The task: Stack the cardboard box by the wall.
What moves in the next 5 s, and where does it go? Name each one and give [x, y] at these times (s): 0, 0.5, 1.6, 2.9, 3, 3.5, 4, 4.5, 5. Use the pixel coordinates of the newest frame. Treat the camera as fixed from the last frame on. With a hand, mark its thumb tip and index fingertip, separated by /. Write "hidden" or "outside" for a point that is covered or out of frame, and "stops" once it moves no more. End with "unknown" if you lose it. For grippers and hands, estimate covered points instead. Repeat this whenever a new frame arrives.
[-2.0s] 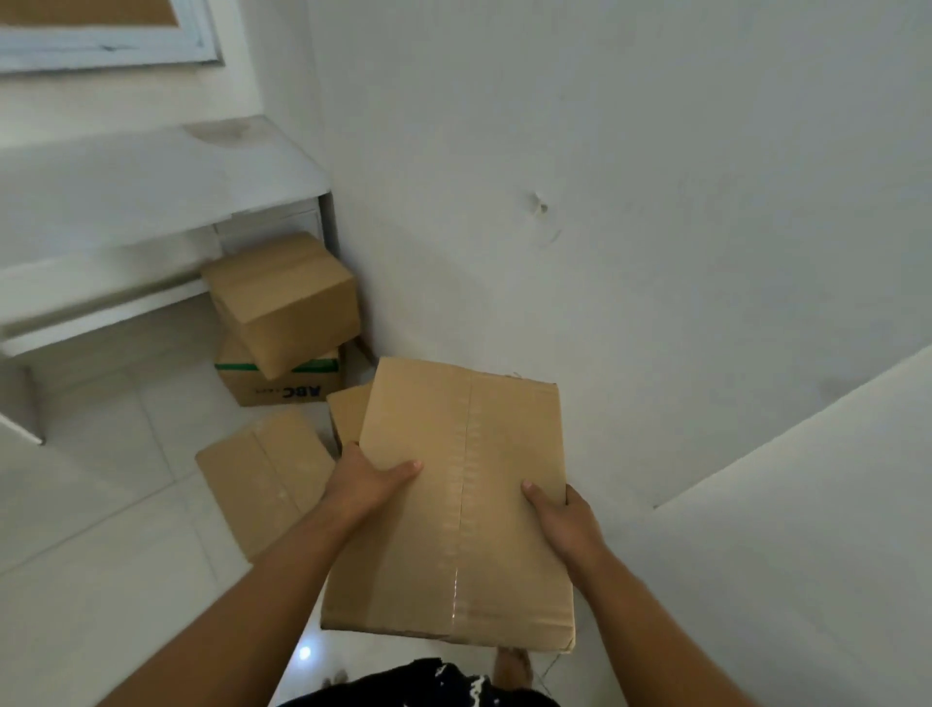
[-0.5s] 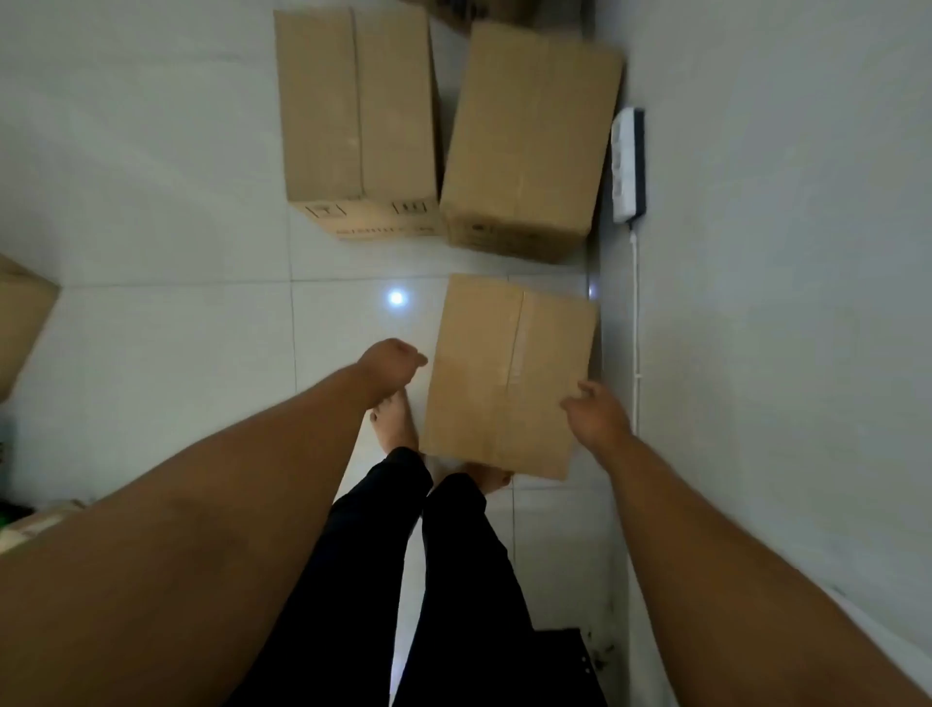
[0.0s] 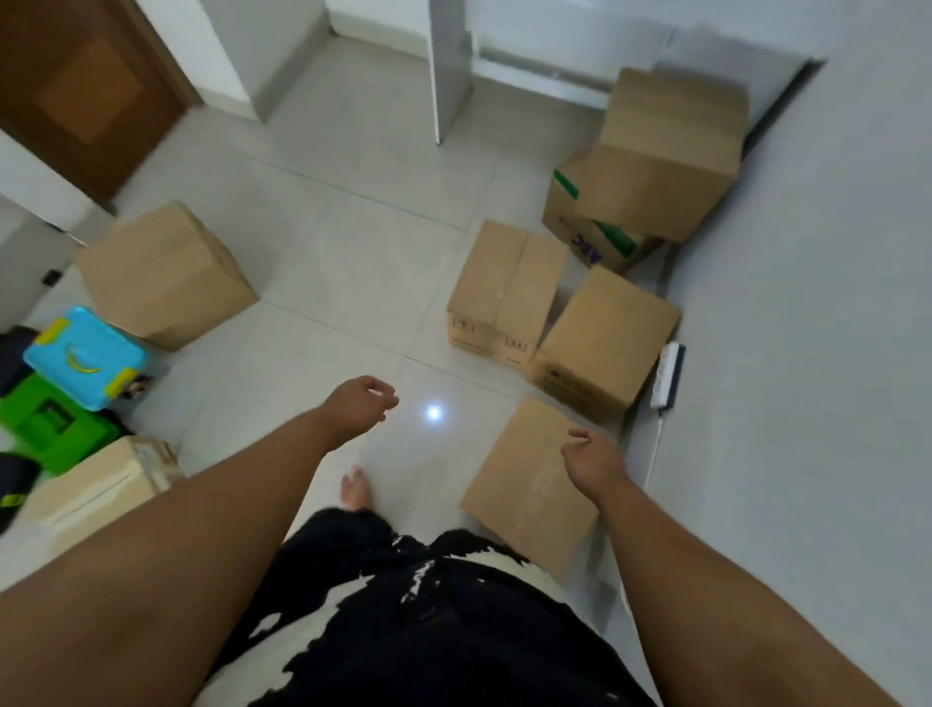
medium cardboard box with clear tape: [167, 277] [167, 277] [167, 277] [192, 290] [189, 291] [225, 294] [322, 346] [429, 422] [430, 415]
left hand: [395, 400]/[390, 399] [153, 390]/[158, 391] outside [106, 272]/[111, 294] [106, 270]/[107, 286] [141, 251]/[138, 265] [266, 291]/[262, 298] [386, 384]/[395, 365] [342, 372]/[340, 344]
right hand: [569, 448]/[569, 436] [406, 400]/[417, 389] [117, 206]/[123, 207] [167, 233]/[201, 232] [173, 237]/[197, 241] [217, 240]/[237, 248] [330, 320]/[344, 334] [430, 434]/[443, 446] [408, 446]/[440, 457]

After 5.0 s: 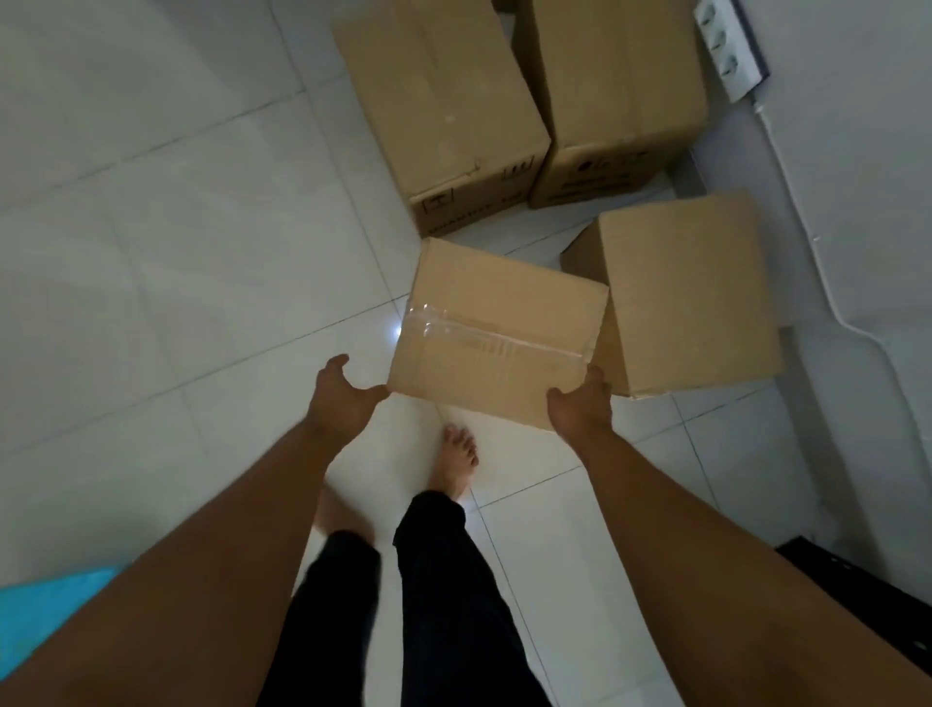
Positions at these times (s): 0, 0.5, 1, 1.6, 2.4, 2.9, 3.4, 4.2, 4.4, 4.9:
small cardboard box with pale tape: [288, 667] [288, 667] [288, 667] [288, 667] [288, 667] [288, 667] [284, 681] outside outside outside
left hand: [391, 389]/[344, 359] outside outside outside outside outside outside outside outside outside
right hand: [553, 392]/[591, 370] [509, 589]/[542, 517] outside outside outside outside [248, 704]/[264, 670] outside outside outside

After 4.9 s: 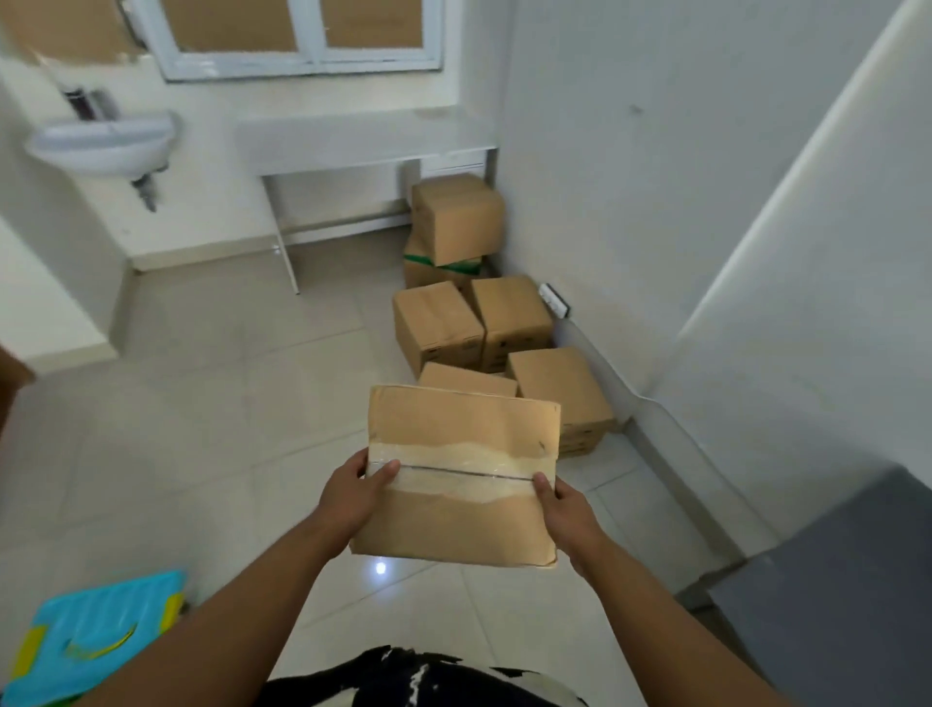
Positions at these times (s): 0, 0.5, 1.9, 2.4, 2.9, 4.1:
small cardboard box with pale tape: [460, 474] [538, 450] [624, 456] [606, 508] stops
left hand: [395, 457]/[388, 448] [491, 416]/[480, 408] [608, 403]/[594, 398] [594, 463]/[578, 470] [585, 457]/[576, 459] [403, 513]/[410, 521]
right hand: [538, 471]/[531, 482] [624, 458]/[610, 467] [689, 443]/[681, 458] [645, 504]/[645, 512] [644, 485]/[651, 489] [588, 409]/[591, 416]

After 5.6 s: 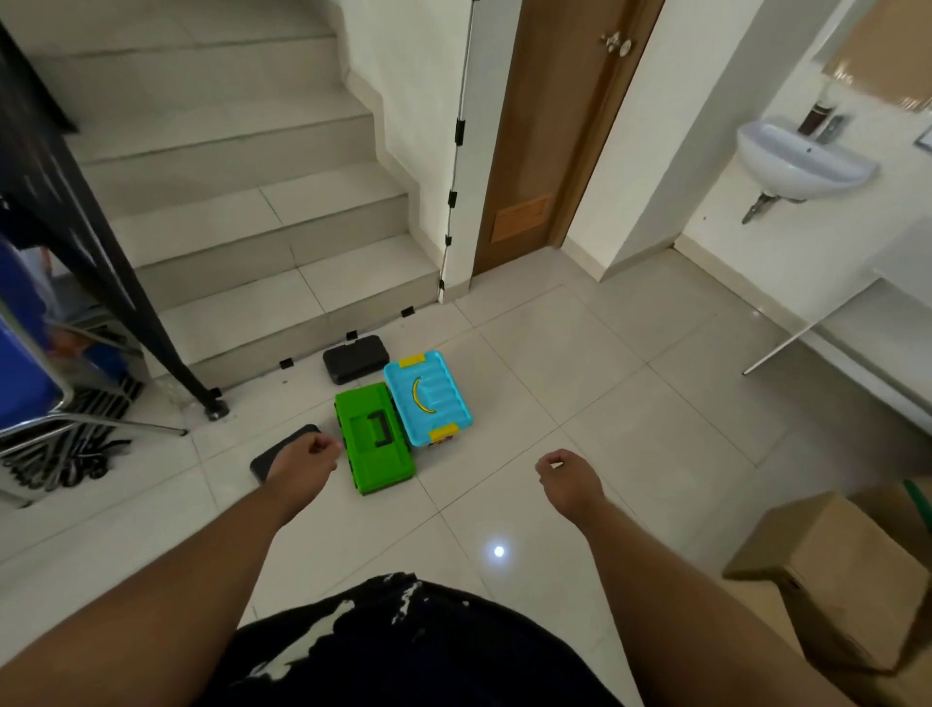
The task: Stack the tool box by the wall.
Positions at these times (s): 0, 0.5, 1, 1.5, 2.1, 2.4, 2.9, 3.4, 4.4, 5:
blue tool box with yellow handle: [428, 399] [428, 399] [428, 399] [428, 399] [425, 395] [433, 383] [460, 301] [517, 324] outside outside
left hand: [339, 443]/[339, 449] [347, 385]/[347, 389] [360, 291]/[363, 295] [384, 300]/[386, 305] [412, 389]/[397, 403] [420, 376]/[400, 383] [438, 286]/[420, 280] [504, 284]/[506, 266] outside outside
right hand: [541, 464]/[540, 471] [514, 402]/[522, 407] [479, 310]/[484, 317] [489, 313]/[493, 321] [443, 385]/[452, 389] [452, 372]/[462, 377] [485, 285]/[497, 297] [550, 326]/[558, 350] outside outside

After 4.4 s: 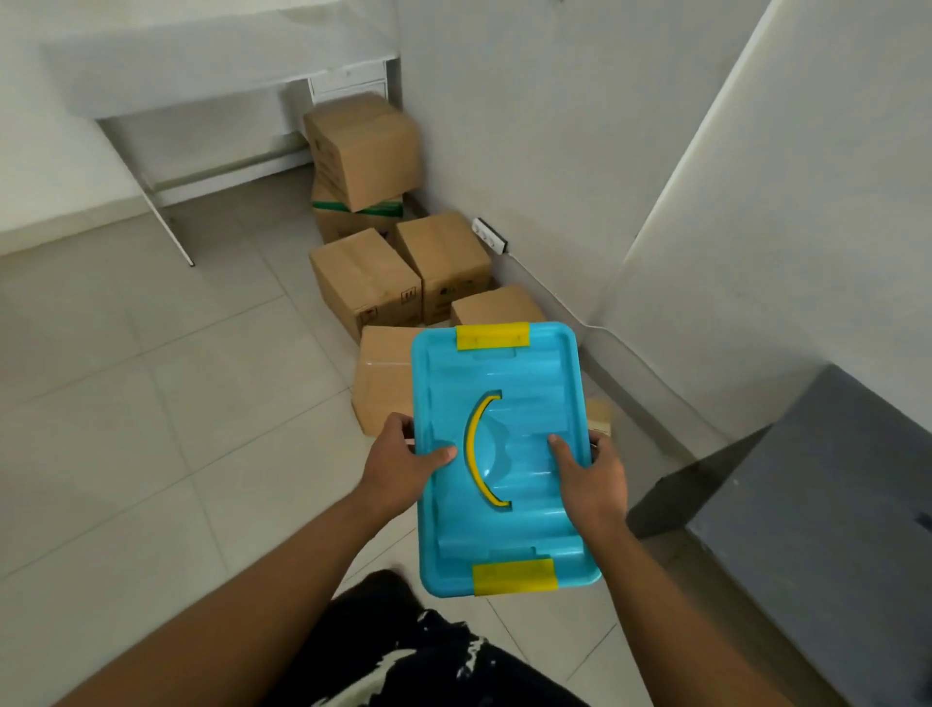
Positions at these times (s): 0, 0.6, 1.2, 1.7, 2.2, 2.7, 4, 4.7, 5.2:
blue tool box with yellow handle: [504, 458] [530, 395] [507, 491] [510, 477] [518, 466] stops
left hand: [454, 447]/[424, 431] [496, 374]/[475, 367] [474, 498]/[449, 494] [493, 488]/[487, 487] [498, 479]/[492, 481] [463, 469]/[446, 464] outside outside outside
right hand: [557, 430]/[573, 435] [581, 374]/[581, 376] [539, 452]/[536, 451] [539, 450]/[538, 447] [542, 444]/[545, 426] [551, 443]/[554, 440] [434, 526]/[413, 498] outside outside

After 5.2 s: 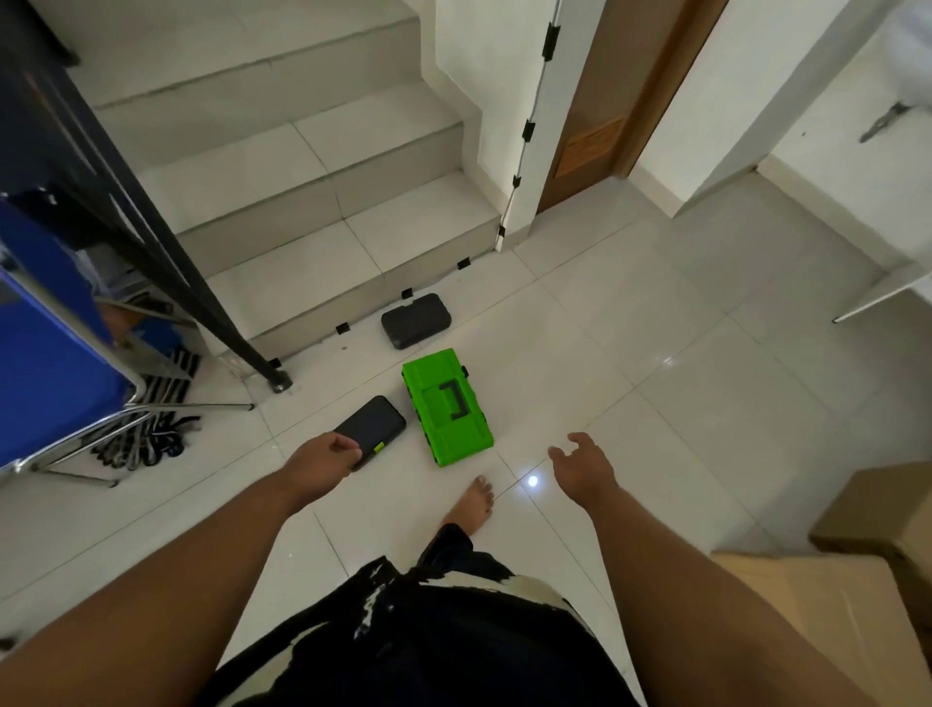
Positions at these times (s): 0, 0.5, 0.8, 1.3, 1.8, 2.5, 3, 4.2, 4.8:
green tool box with black handle: [447, 407] [447, 407] [447, 407] [452, 415] [527, 464] [666, 649] [700, 668] [678, 666] [678, 666]
left hand: [357, 454]/[357, 453] [404, 407]/[399, 409] [424, 403]/[415, 403] [441, 412]/[426, 411] [518, 447]/[509, 434] [669, 622]/[660, 585] [707, 649]/[677, 609] [805, 693]/[797, 681] [686, 626]/[695, 625]
right hand: [550, 449]/[568, 441] [510, 388]/[521, 388] [484, 390]/[494, 389] [474, 407]/[478, 411] [558, 472]/[560, 475] [707, 683]/[704, 686] [741, 703]/[729, 706] outside outside

